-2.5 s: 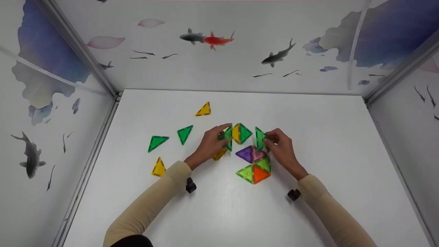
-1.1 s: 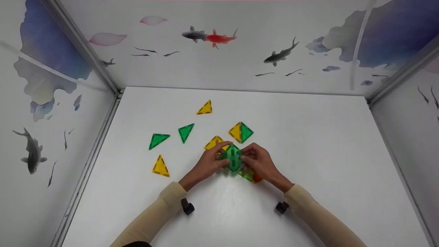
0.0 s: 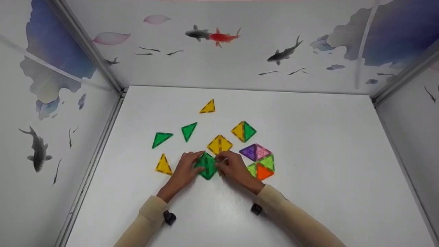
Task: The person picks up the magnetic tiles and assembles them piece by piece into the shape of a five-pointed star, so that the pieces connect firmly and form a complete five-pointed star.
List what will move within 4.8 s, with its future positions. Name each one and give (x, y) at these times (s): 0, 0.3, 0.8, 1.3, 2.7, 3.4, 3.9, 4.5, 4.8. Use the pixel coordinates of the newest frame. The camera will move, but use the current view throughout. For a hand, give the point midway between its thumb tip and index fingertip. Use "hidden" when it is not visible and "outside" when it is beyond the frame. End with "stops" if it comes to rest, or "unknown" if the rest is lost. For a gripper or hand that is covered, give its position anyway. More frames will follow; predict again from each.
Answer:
yellow triangular magnetic tile: (209, 107) (209, 107) (209, 107) (209, 107) (220, 121) (224, 120) (241, 125) (255, 127) (255, 134)
green triangular magnetic tile: (189, 131) (189, 131) (189, 131) (189, 131) (189, 131) (189, 131) (190, 129) (194, 127) (206, 131)
left hand: (209, 160) (207, 162) (200, 149) (198, 125) (220, 126) (216, 125) (194, 129) (198, 124) (209, 126)
right hand: (218, 162) (217, 164) (220, 159) (229, 141) (228, 124) (232, 119) (248, 123) (260, 128) (262, 132)

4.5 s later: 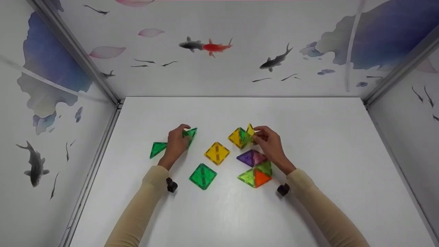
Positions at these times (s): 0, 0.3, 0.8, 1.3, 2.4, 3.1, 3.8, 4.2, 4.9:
yellow triangular magnetic tile: (250, 133) (251, 140) (248, 151) (247, 156) (269, 147) (284, 144) stops
green triangular magnetic tile: (191, 135) (202, 139) (223, 151) (236, 158) (259, 147) (274, 144) stops
green triangular magnetic tile: (158, 148) (158, 148) (158, 148) (158, 148) (158, 148) (158, 148) (160, 147) (160, 147) (167, 149)
left hand: (194, 133) (206, 134) (227, 143) (240, 151) (239, 151) (208, 151) (164, 142) (162, 143) (170, 146)
right hand: (255, 134) (258, 137) (255, 147) (253, 151) (275, 144) (290, 141) (292, 139) (281, 139) (253, 146)

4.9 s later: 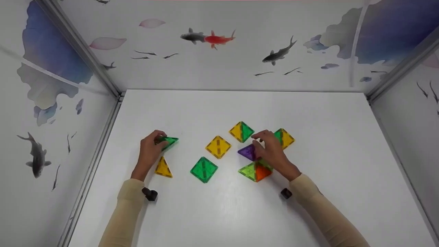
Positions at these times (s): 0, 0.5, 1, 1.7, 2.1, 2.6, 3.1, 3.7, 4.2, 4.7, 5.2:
green triangular magnetic tile: (168, 142) (197, 148) (182, 152) (150, 170) (163, 167) (168, 163) (179, 151) (199, 146) (211, 144) (225, 145) (238, 150)
yellow triangular magnetic tile: (163, 168) (163, 168) (163, 168) (163, 168) (172, 162) (176, 158) (205, 141) (241, 141) (264, 140) (271, 145) (258, 152)
left hand: (171, 139) (200, 144) (184, 148) (152, 165) (165, 161) (170, 156) (180, 148) (200, 143) (213, 139) (228, 140) (241, 143)
right hand: (254, 141) (231, 148) (208, 154) (183, 163) (182, 163) (186, 156) (214, 136) (247, 131) (272, 131) (276, 136) (260, 140)

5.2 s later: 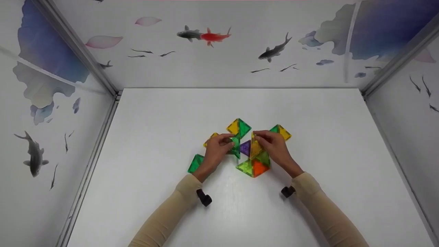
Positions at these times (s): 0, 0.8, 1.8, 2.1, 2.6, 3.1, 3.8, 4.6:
green triangular magnetic tile: (235, 146) (250, 148) (289, 158) (290, 158) (288, 160) hidden hidden hidden
yellow triangular magnetic tile: (255, 147) (259, 148) (300, 160) stops
left hand: (238, 139) (249, 144) (247, 158) stops
right hand: (257, 136) (260, 138) (302, 150) (302, 152) (290, 150) (267, 152) (265, 146) (262, 150)

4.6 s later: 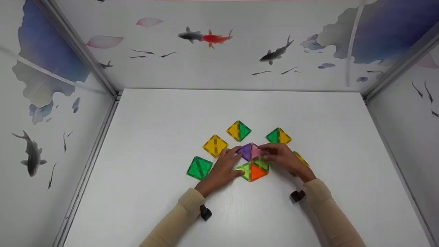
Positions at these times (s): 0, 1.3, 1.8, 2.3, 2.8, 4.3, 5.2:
yellow triangular magnetic tile: (284, 137) (284, 137) (284, 137) (284, 137) (283, 138) (278, 133) (262, 137)
green triangular magnetic tile: (273, 136) (273, 136) (273, 136) (273, 136) (274, 137) (269, 133) (253, 136)
left hand: (247, 161) (248, 157) (248, 156) (248, 156) (236, 145) (248, 143) (255, 131)
right hand: (262, 153) (263, 148) (264, 150) (264, 155) (281, 137) (277, 127) (263, 131)

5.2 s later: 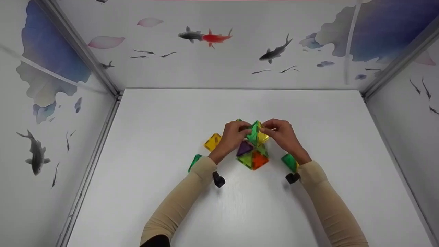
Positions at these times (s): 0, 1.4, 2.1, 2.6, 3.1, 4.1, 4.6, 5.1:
left hand: (255, 129) (253, 131) (252, 130) (251, 132) (249, 134) (238, 141) (250, 153) (252, 158)
right hand: (263, 129) (263, 131) (262, 131) (261, 132) (260, 133) (288, 144) (296, 155) (297, 155)

